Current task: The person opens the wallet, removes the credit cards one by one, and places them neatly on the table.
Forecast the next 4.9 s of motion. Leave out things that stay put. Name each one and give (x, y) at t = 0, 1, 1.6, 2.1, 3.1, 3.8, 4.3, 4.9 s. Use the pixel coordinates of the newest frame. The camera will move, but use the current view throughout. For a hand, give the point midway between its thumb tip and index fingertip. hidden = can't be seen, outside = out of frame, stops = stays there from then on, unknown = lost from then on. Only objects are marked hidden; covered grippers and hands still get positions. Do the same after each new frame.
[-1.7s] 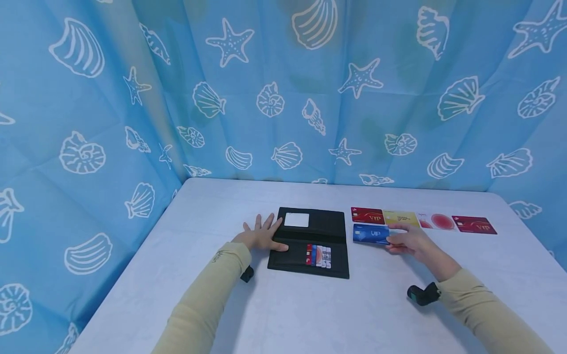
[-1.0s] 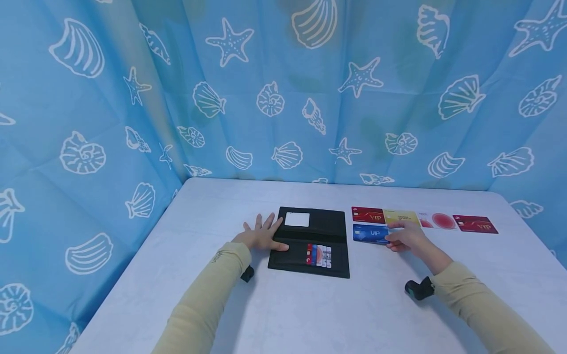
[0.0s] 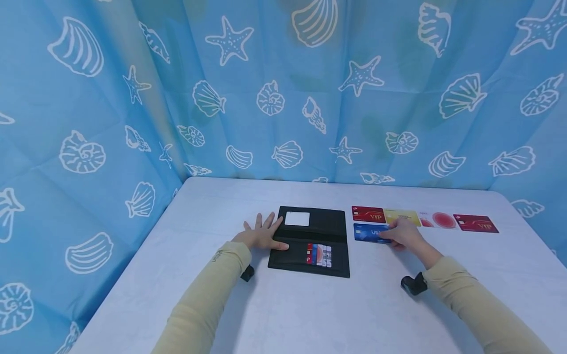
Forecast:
right hand: (386, 232) (385, 230) (382, 223) (362, 236) (331, 251) (331, 249) stops

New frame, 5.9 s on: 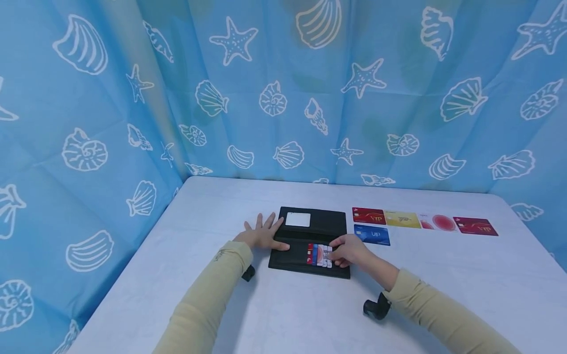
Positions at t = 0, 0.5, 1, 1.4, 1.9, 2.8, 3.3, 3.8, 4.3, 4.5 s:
white card with diamond picture: (329, 258) (329, 258) (331, 257) (333, 257) (338, 258) (350, 258) (371, 256) (392, 252) (403, 246) (408, 241)
right hand: (331, 247) (332, 247) (334, 247) (337, 248) (345, 250) (364, 250) (386, 249) (404, 244) (416, 238) (421, 235)

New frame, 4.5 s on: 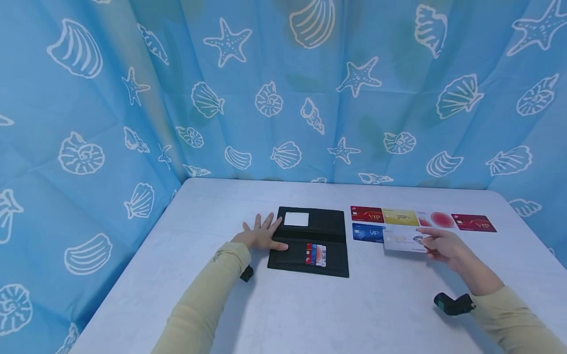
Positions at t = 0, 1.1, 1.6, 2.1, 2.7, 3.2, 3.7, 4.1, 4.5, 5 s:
right hand: (419, 233) (424, 226) (423, 228) (422, 231) (417, 232) (416, 233) (415, 233) (419, 228) (425, 225) (410, 219)

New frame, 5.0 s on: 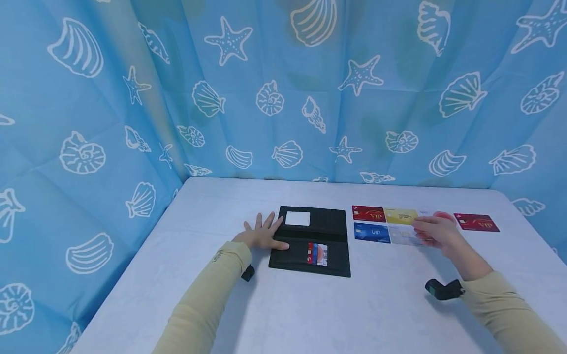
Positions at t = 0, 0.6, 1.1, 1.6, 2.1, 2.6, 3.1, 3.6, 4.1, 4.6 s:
right hand: (413, 219) (384, 218) (357, 227) (342, 235) (332, 241) (329, 245) stops

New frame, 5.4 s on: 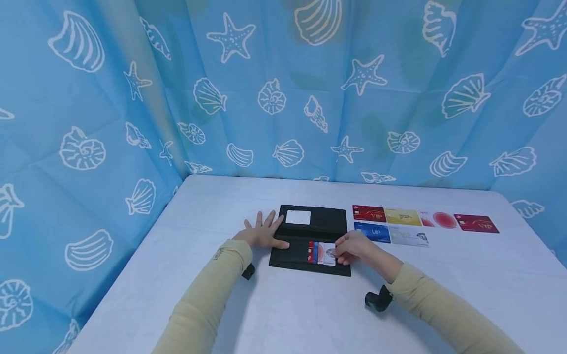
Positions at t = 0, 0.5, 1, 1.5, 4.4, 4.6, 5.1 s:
white card with diamond picture: (329, 255) (335, 255) (340, 255) (351, 252) (450, 238) stops
right hand: (335, 245) (344, 246) (354, 246) (367, 245) (467, 232) (466, 232) (462, 233)

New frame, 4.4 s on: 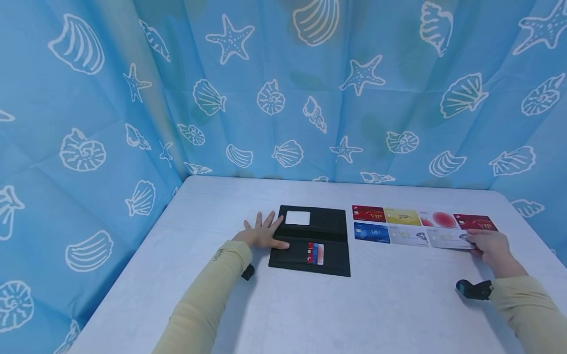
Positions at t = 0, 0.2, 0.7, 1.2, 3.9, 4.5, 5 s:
right hand: (467, 232) (466, 232) (462, 233) (459, 234) (431, 212) (383, 217) (360, 226)

